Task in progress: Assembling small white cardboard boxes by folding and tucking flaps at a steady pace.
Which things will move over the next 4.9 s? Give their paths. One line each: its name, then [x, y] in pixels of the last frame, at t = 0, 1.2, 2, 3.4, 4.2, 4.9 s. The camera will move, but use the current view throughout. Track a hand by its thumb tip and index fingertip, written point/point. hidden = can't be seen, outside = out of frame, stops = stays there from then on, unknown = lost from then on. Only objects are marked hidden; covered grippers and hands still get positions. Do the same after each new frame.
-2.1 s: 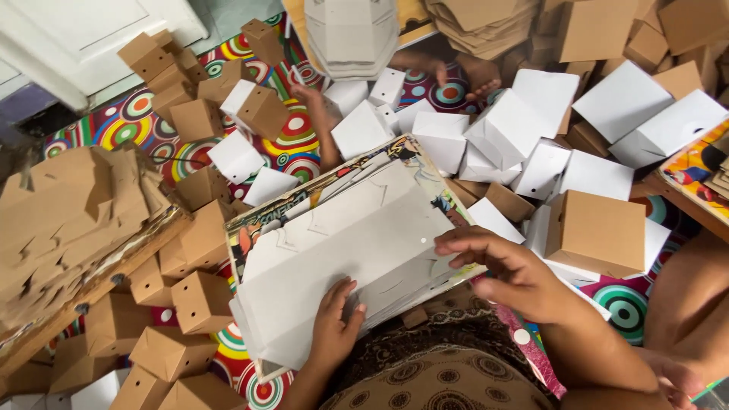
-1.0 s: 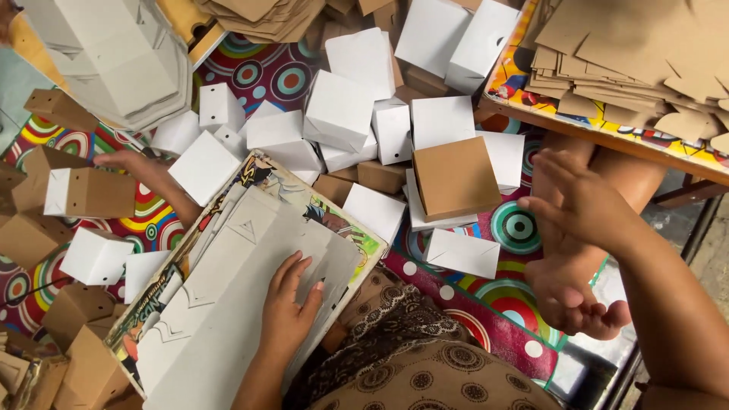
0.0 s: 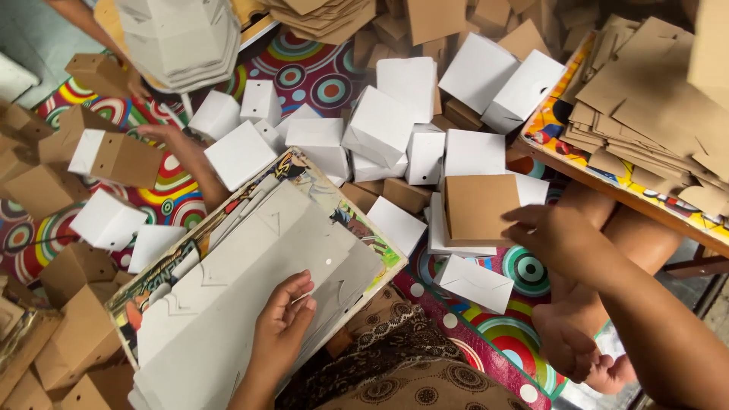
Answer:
small folded white box: [476, 284] [505, 271] [499, 278] stops
left hand: [312, 307]/[309, 279] [276, 330]/[268, 303] [311, 362]/[299, 332] [310, 360]/[296, 323] [311, 351]/[300, 317] [276, 311]/[275, 306]
right hand: [512, 237]/[508, 223] [490, 310]/[470, 294] [372, 268]/[370, 236] [355, 298]/[337, 283] [346, 292]/[338, 281] [319, 293]/[312, 271]

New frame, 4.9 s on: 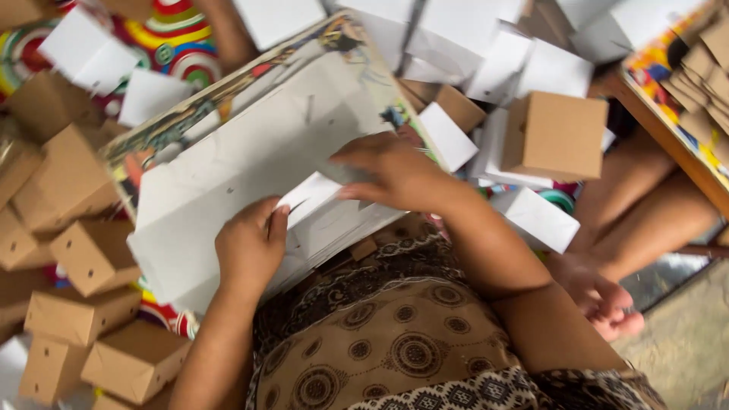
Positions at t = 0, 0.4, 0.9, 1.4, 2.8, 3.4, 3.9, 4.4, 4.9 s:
white cardboard box blank: [268, 182] [257, 214] [226, 212] [140, 147] [308, 187] [330, 146] [323, 150] [325, 133] [281, 147]
left hand: [284, 208]/[282, 202] [277, 212]/[280, 205] [288, 216]/[297, 211] [142, 189]/[146, 189] [311, 269]/[285, 221] [311, 240]/[320, 214] [297, 231]/[310, 215] [284, 178]/[301, 167] [314, 183]/[319, 176]
right hand: [343, 196]/[335, 169] [343, 165]/[343, 153] [302, 198]/[299, 209] [283, 222]/[278, 193] [294, 106]/[286, 95] [362, 81]/[366, 80] [351, 213]/[348, 205] [351, 148]/[353, 148] [333, 169]/[335, 179]

